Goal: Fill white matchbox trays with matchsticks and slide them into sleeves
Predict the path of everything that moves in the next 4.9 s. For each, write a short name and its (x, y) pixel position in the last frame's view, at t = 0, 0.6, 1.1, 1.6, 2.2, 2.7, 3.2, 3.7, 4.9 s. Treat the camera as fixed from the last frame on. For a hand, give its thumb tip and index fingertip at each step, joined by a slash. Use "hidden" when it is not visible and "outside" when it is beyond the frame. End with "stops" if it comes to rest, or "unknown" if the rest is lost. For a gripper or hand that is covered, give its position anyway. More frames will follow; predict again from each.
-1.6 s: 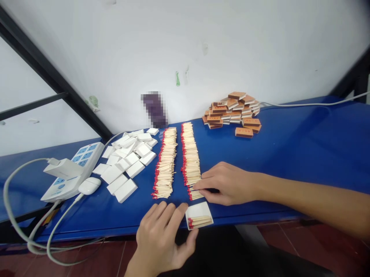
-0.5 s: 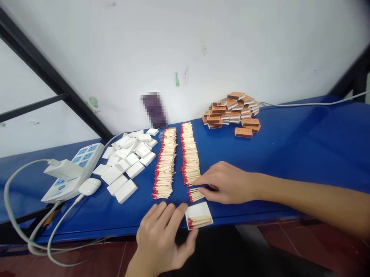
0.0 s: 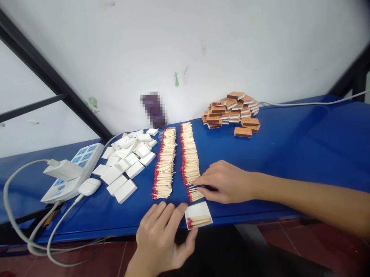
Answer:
white matchbox tray: (198, 215) (198, 216) (199, 217) (200, 222) stops
left hand: (190, 223)/(186, 206) (190, 223)/(187, 207) (191, 224)/(187, 208) (191, 230)/(188, 213) stops
right hand: (201, 190)/(203, 193) (202, 190)/(208, 194) (202, 193)/(206, 197) (201, 195)/(202, 194) (199, 198)/(198, 195) (199, 195)/(198, 195) (198, 193)/(198, 195) (196, 191)/(197, 193) (199, 198)/(201, 196)

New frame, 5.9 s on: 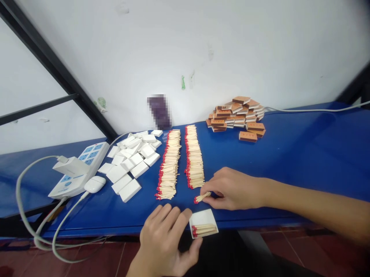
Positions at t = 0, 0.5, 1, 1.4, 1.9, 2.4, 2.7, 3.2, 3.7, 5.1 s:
white matchbox tray: (203, 224) (203, 220) (200, 219) (203, 224) (203, 223) (203, 223) (203, 222) (203, 222) (202, 215) (200, 217)
bunch of red-tipped matchsticks: (202, 197) (204, 197) (200, 219) hidden hidden hidden hidden hidden hidden hidden
small bunch of red-tipped matchsticks: hidden hidden (204, 197) (204, 200) (205, 199) (206, 198) (206, 197) (208, 199) (202, 192) (200, 213)
left hand: (195, 231)/(193, 215) (195, 228)/(192, 212) (197, 225)/(190, 211) (197, 232)/(191, 216) (196, 232)/(191, 217) (196, 230)/(192, 214) (196, 231)/(191, 214) (194, 229)/(191, 213) (196, 222)/(190, 210) (196, 223)/(190, 209)
right hand: (207, 200)/(208, 204) (213, 198)/(215, 204) (209, 217)/(214, 224) (209, 201)/(214, 204) (209, 202)/(211, 200) (212, 201)/(209, 199) (211, 201)/(211, 200) (212, 203)/(215, 202) (206, 193)/(205, 193) (206, 211)/(208, 220)

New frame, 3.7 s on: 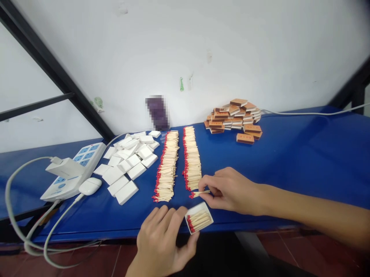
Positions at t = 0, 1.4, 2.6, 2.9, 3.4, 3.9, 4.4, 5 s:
small bunch of red-tipped matchsticks: (199, 194) (198, 216) hidden hidden hidden hidden hidden hidden
left hand: (193, 225)/(187, 212) (193, 226)/(187, 212) (191, 224)/(187, 211) (191, 224)/(186, 201) (189, 224)/(188, 202) (190, 228)/(190, 211) stops
right hand: (203, 195)/(202, 196) (203, 214)/(205, 222) (207, 225)/(196, 213) (206, 224)/(197, 210) (202, 190)/(203, 189) (201, 191)/(202, 195) (205, 192)/(206, 195) (204, 193)/(201, 197)

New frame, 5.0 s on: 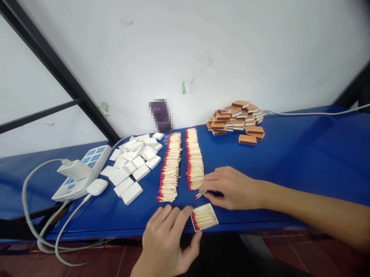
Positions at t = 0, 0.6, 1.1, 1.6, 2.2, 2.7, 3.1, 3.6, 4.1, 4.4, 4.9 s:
right hand: (207, 194)/(204, 197) (205, 192)/(210, 197) (204, 193)/(205, 195) (204, 192)/(202, 195) (205, 195)/(204, 198) (205, 193)/(201, 194) (205, 192)/(207, 197) (205, 198)/(208, 198) (204, 196)/(202, 197) (204, 194)/(197, 192) (204, 194)/(199, 193)

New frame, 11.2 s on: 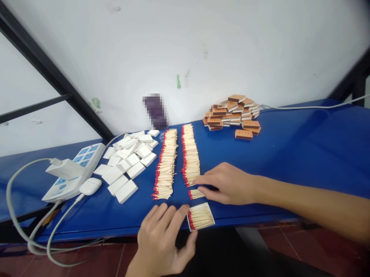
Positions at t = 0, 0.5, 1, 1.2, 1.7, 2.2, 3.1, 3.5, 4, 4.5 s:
right hand: (201, 190)/(197, 189) (201, 192)/(202, 194) (201, 193)/(198, 193) (202, 194)/(200, 195) (202, 193)/(210, 197) (202, 192)/(202, 193) (201, 192)/(202, 193) (201, 192)/(201, 194) (201, 192)/(201, 193) (202, 201)/(201, 193)

